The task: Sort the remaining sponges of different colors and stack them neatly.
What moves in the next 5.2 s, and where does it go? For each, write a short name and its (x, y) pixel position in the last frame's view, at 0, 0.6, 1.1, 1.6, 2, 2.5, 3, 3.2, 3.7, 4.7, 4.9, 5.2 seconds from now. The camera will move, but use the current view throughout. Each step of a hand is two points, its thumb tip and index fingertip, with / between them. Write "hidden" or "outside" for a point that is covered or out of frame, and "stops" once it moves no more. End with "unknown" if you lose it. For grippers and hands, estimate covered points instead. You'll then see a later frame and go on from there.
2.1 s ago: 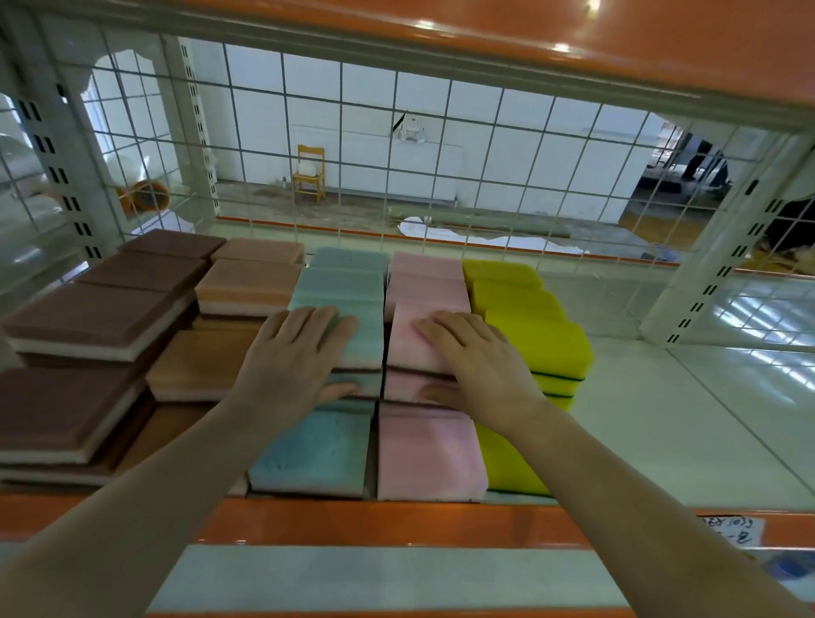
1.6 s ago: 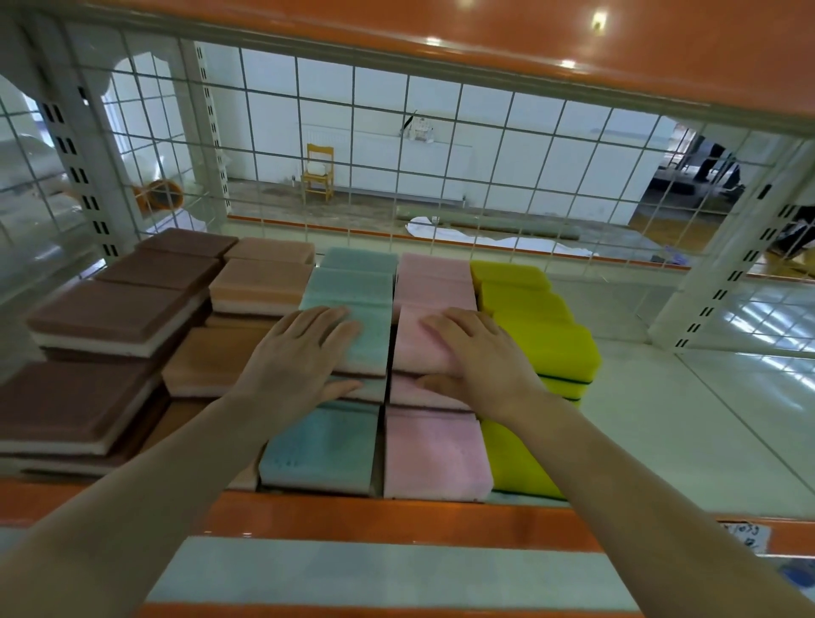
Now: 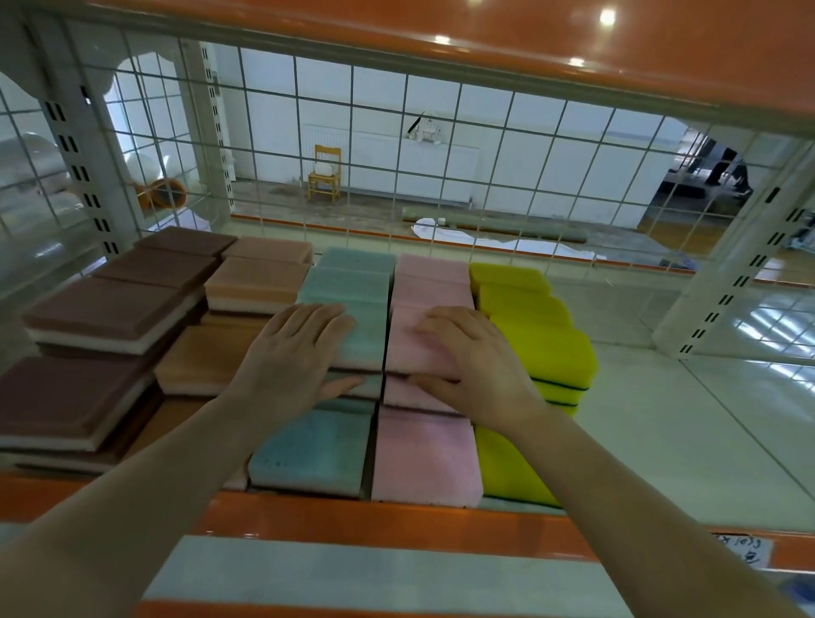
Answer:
yellow sponge: (546, 353) (546, 353) (546, 353) (540, 349) (536, 345) (530, 344) (531, 347) (528, 347) (538, 343) (541, 349) stops
left hand: (364, 374)/(345, 320) (369, 353)/(354, 324) (372, 353)/(360, 323) (459, 376)/(447, 329) (465, 380)/(454, 339) (479, 376)/(469, 343) (476, 375)/(465, 340) (469, 371)/(459, 338) (459, 357)/(443, 331) (396, 370)/(381, 335) (328, 366)/(311, 329) (346, 365)/(338, 321)
right hand: (411, 375)/(416, 329) (412, 359)/(412, 332) (408, 360)/(410, 329) (525, 371)/(539, 338) (542, 361)/(543, 338) (534, 359)/(541, 344) (537, 367)/(548, 355) (532, 368)/(546, 352) (516, 362)/(522, 340) (488, 386)/(488, 358) (432, 364)/(432, 330) (394, 360)/(406, 318)

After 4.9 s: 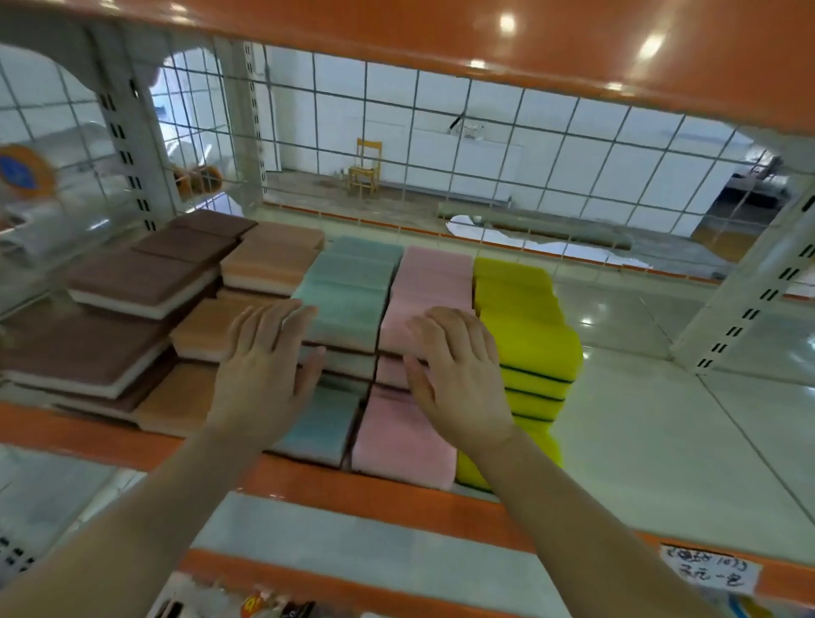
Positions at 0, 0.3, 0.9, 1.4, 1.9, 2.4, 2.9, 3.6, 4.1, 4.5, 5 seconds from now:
orange sponge: (219, 327) (219, 327) (219, 327) (219, 327) (219, 327) (232, 320) stops
left hand: (316, 342)/(306, 308) (337, 344)/(335, 304) (329, 335)/(333, 297) (115, 299)/(119, 268) (124, 323)/(121, 279) (140, 318)/(139, 284) (128, 325)/(134, 292) (146, 302)/(153, 269) (147, 306)/(160, 281) (144, 304)/(158, 280) (128, 313)/(131, 279)
right hand: (413, 350)/(417, 317) (383, 343)/(399, 305) (379, 334)/(394, 296) (229, 324)/(246, 283) (176, 363)/(203, 323) (195, 350)/(225, 322) (198, 349)/(233, 329) (209, 339)/(243, 318) (221, 330)/(249, 318) (217, 337)/(245, 320) (193, 358)/(214, 329)

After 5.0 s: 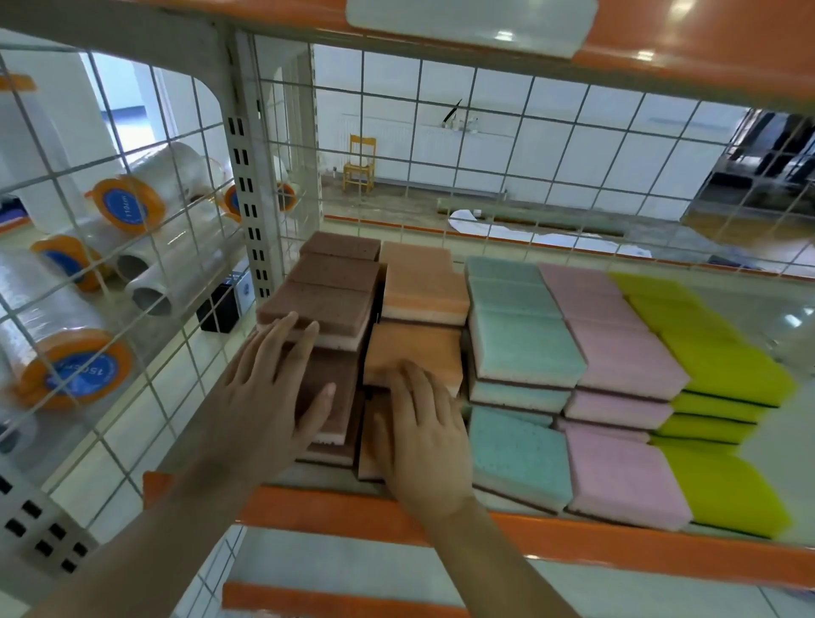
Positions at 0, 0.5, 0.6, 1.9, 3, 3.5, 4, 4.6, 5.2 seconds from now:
left hand: (330, 368)/(305, 325) (332, 376)/(307, 333) (360, 390)/(337, 339) (533, 490)/(515, 387) (677, 512)/(641, 403) (645, 511)/(626, 397) (626, 521)/(600, 402) (627, 512)/(590, 395) (656, 479)/(600, 386)
right hand: (381, 407)/(390, 373) (390, 411)/(402, 366) (412, 410)/(434, 357) (585, 522)/(608, 400) (708, 537)/(720, 414) (700, 520)/(708, 406) (698, 523)/(705, 409) (693, 516)/(700, 406) (685, 485)/(700, 395)

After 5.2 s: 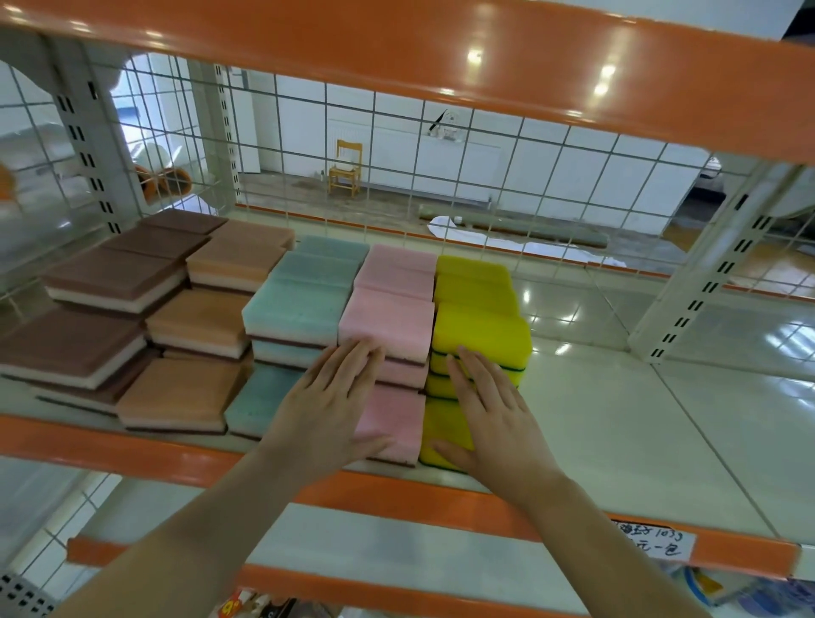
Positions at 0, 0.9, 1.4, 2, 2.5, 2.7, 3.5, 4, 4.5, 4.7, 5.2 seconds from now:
left hand: (394, 431)/(368, 349) (384, 423)/(364, 357) (249, 394)/(228, 352) (246, 439)/(263, 398) (252, 433)/(268, 407) (256, 435)/(274, 411) (267, 436)/(285, 410) (366, 467)/(374, 441) (376, 465)/(381, 437) (382, 462)/(384, 435) (339, 433)/(340, 405)
right hand: (429, 440)/(455, 359) (415, 413)/(428, 353) (327, 386)/(340, 330) (294, 393)/(309, 347) (328, 404)/(356, 385) (331, 426)/(364, 417) (323, 421)/(360, 408) (429, 458)/(458, 423) (430, 443)/(443, 444) (430, 439)/(443, 439) (394, 413)/(408, 383)

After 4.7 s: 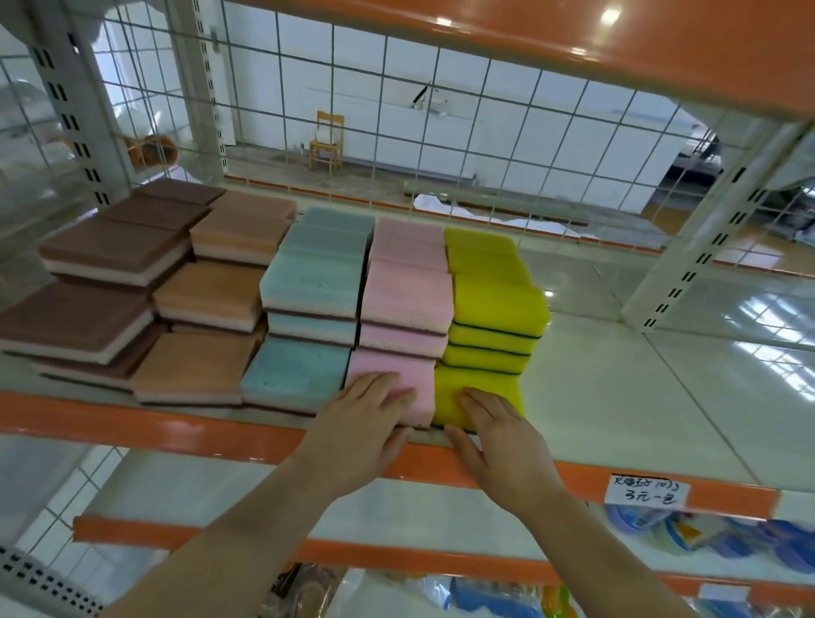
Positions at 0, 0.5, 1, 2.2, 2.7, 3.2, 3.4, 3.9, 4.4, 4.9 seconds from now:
left hand: (404, 428)/(402, 403) (362, 401)/(359, 375) (348, 405)/(343, 377) (342, 354)/(330, 314) (330, 357)/(323, 319) (310, 368)/(314, 332) (364, 371)/(368, 338) (419, 367)/(411, 333) (419, 369)/(411, 335) (252, 348)/(251, 327)
right hand: (452, 405)/(458, 406) (417, 380)/(425, 352) (398, 372)/(407, 347) (414, 360)/(415, 325) (399, 357)/(403, 336) (378, 349)/(385, 316) (422, 344)/(432, 321) (486, 361)/(490, 328) (479, 355)/(476, 332) (333, 343)/(338, 317)

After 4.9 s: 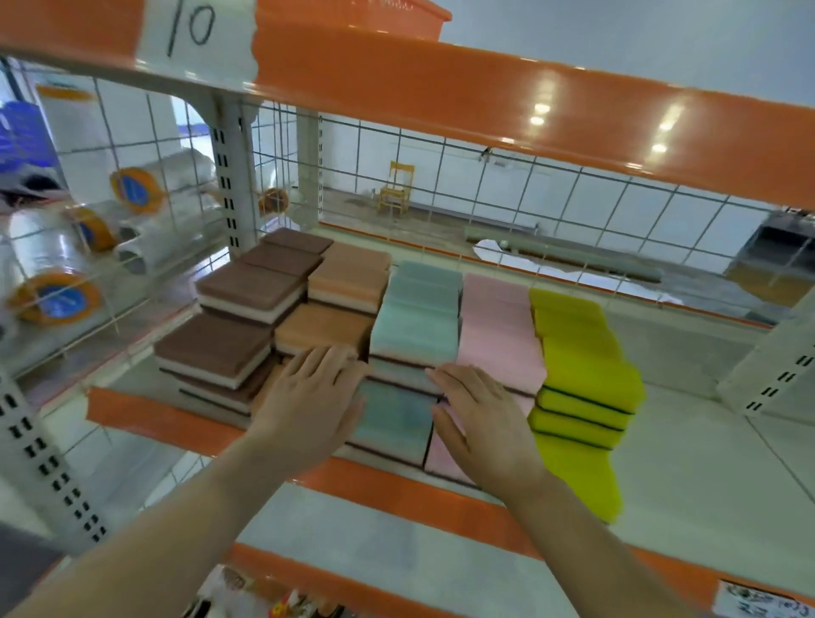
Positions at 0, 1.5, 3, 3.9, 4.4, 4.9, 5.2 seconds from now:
left hand: (358, 391)/(356, 371) (215, 370)/(230, 362) (231, 327)/(247, 308) (242, 315)/(250, 303) (263, 269)/(265, 237) (279, 242)/(275, 238) (300, 254)/(289, 233)
right hand: (432, 396)/(434, 370) (271, 399)/(307, 378) (306, 365)/(322, 342) (293, 343)/(316, 319) (335, 286)/(362, 257) (352, 264)/(376, 247) (378, 268)/(400, 258)

